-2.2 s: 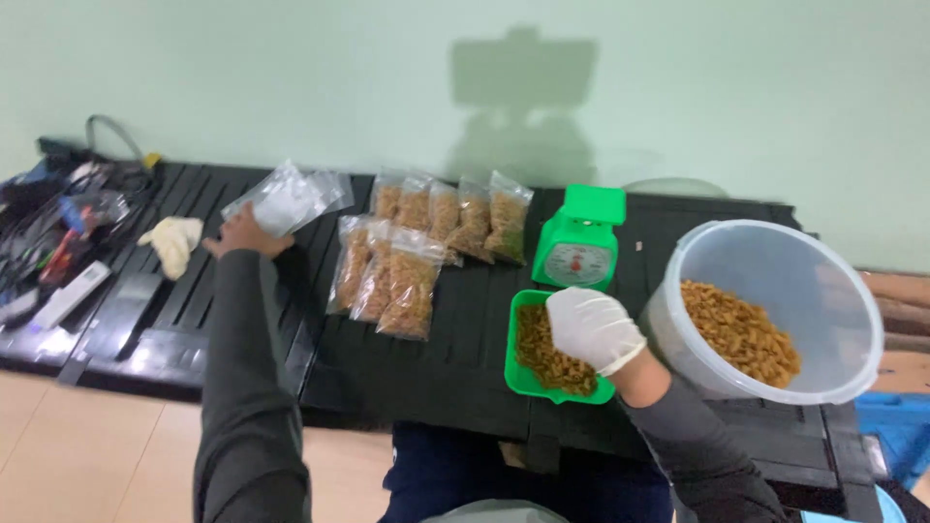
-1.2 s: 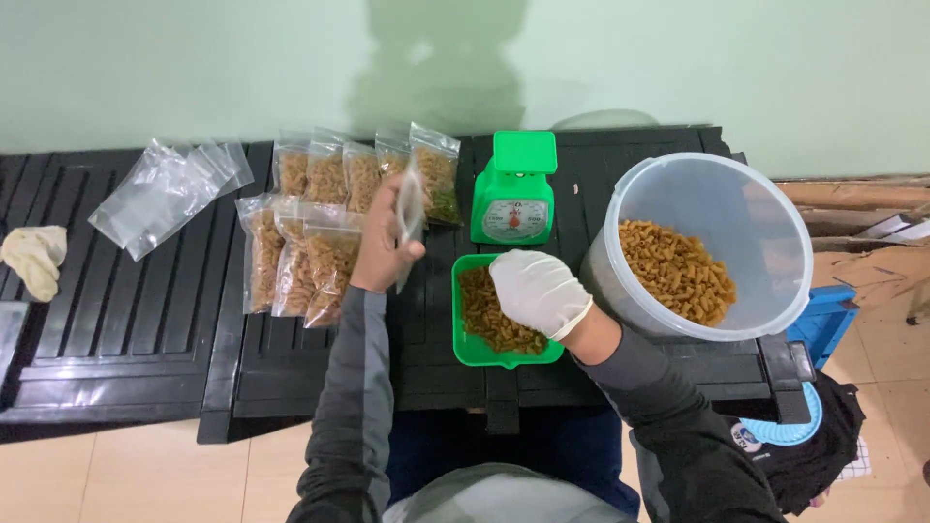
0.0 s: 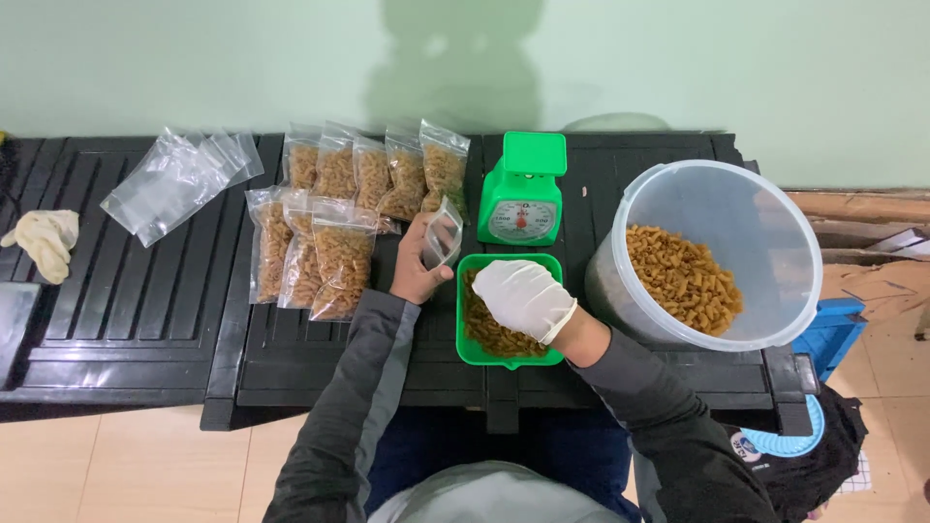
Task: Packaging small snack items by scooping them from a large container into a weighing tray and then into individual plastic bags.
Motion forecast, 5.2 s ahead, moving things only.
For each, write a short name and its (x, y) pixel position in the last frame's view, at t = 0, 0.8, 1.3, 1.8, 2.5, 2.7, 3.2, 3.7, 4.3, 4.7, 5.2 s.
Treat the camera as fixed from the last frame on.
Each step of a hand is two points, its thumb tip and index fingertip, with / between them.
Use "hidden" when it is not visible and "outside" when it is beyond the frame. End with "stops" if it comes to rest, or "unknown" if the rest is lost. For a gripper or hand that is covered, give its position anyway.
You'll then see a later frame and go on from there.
left hand: (450, 275)/(449, 221) (456, 271)/(455, 223) (463, 273)/(462, 232) stops
right hand: (493, 283)/(492, 282) (481, 293)/(480, 290) (509, 266)/(516, 272) (505, 297)/(499, 273) (496, 304)/(501, 286) (497, 300)/(495, 285) (497, 291)/(502, 285) (476, 232)/(469, 227) (509, 277)/(519, 282) (501, 290)/(505, 297) (488, 275)/(489, 280)

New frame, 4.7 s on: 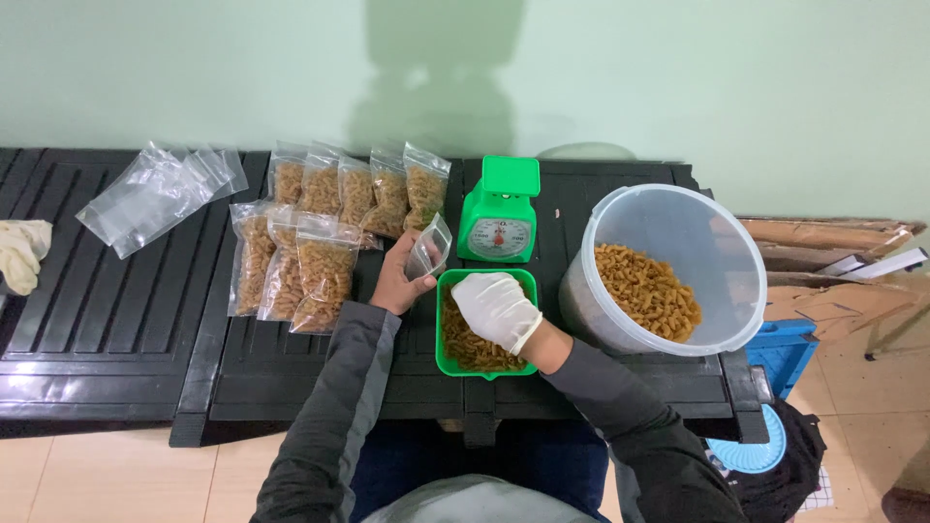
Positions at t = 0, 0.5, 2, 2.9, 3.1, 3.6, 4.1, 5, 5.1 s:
right hand: (477, 306)/(481, 313) (464, 288)/(465, 293) (468, 311)/(475, 313) (448, 239)/(441, 242) (476, 254)/(479, 259) (467, 328)/(467, 318) (471, 283)/(485, 280) (452, 334)/(465, 307) (464, 330)/(473, 310)

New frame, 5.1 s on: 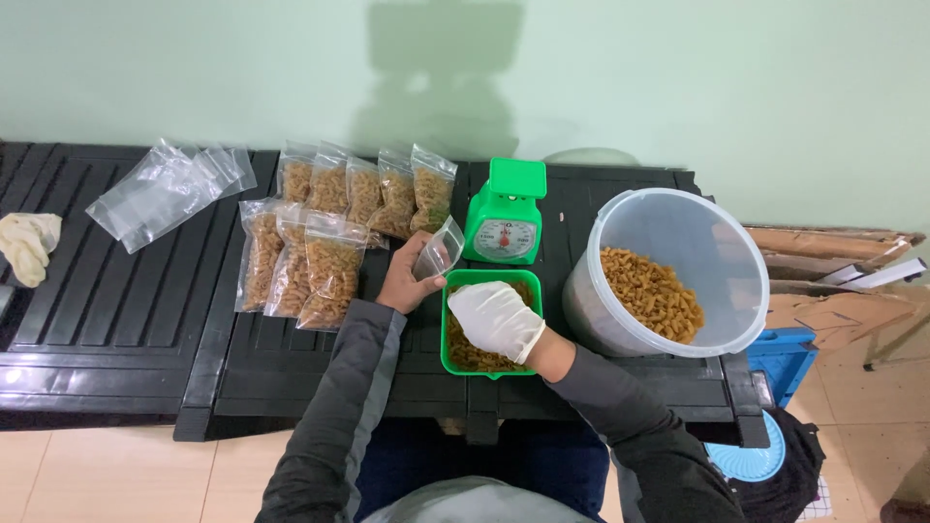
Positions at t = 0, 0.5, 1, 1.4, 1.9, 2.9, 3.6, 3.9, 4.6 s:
right hand: (466, 329)/(475, 310) (480, 305)/(482, 308) (452, 243)/(455, 251) (482, 305)/(486, 293) (461, 309)/(470, 298) (483, 262)/(493, 266) (493, 318)/(497, 321) (465, 289)/(478, 284) (484, 305)/(482, 279)

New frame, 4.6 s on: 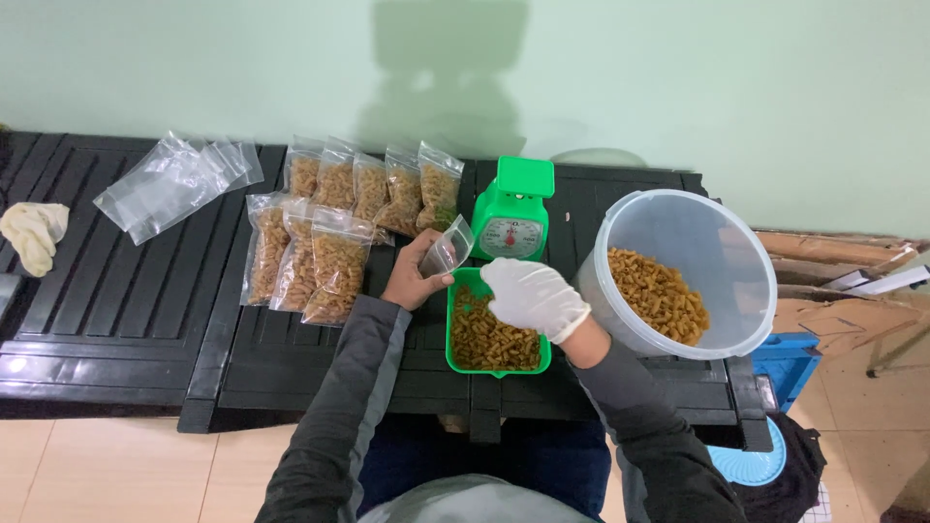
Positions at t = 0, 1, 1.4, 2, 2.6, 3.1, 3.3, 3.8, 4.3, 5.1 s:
right hand: (489, 303)/(487, 277) (476, 294)/(478, 294) (461, 243)/(459, 246) (503, 313)/(509, 319) (490, 313)/(498, 312) (464, 248)/(459, 241) (485, 249)/(485, 244) (489, 322)/(490, 321) (486, 317)/(494, 324) (488, 272)/(501, 272)

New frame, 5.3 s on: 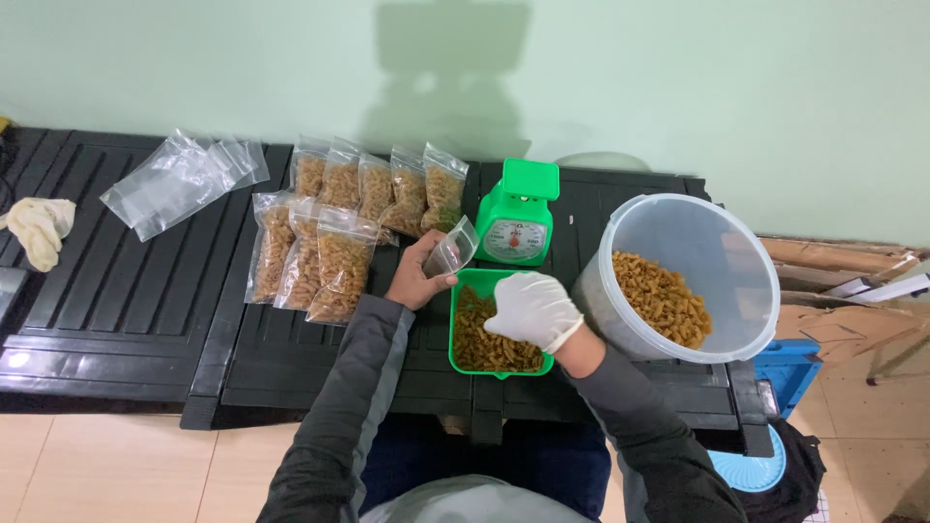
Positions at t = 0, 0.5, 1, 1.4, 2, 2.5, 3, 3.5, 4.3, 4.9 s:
right hand: (485, 323)/(514, 314) (497, 311)/(502, 315) (471, 240)/(466, 241) (486, 254)/(488, 246) (490, 318)/(492, 313) (499, 286)/(507, 289) (489, 257)/(489, 252) (486, 250)/(480, 248) (495, 313)/(499, 315) (468, 244)/(470, 245)

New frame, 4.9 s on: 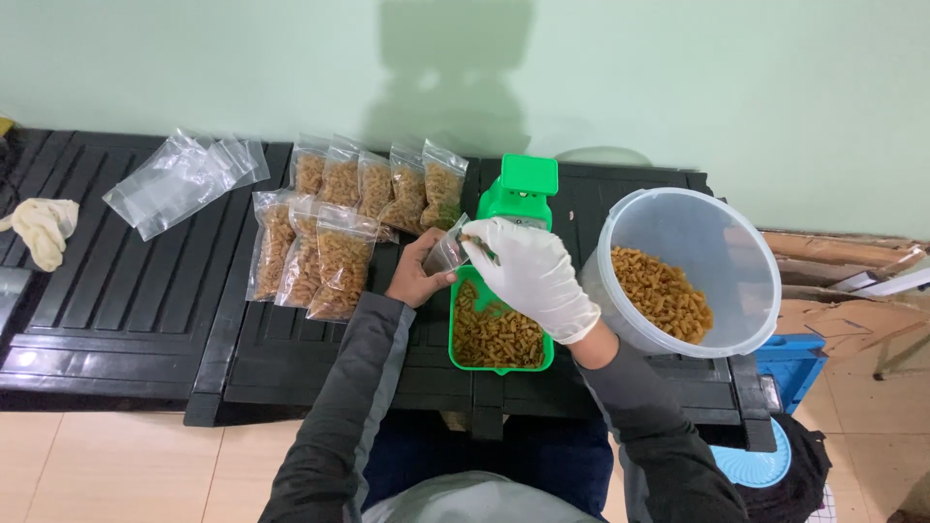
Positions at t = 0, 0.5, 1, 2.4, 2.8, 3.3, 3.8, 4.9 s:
right hand: (467, 239)/(469, 240) (511, 304)/(518, 302) (493, 328)/(499, 319) (509, 309)/(505, 296) (489, 333)/(490, 321) (504, 289)/(495, 271) (472, 246)/(465, 238) (501, 288)/(492, 285)

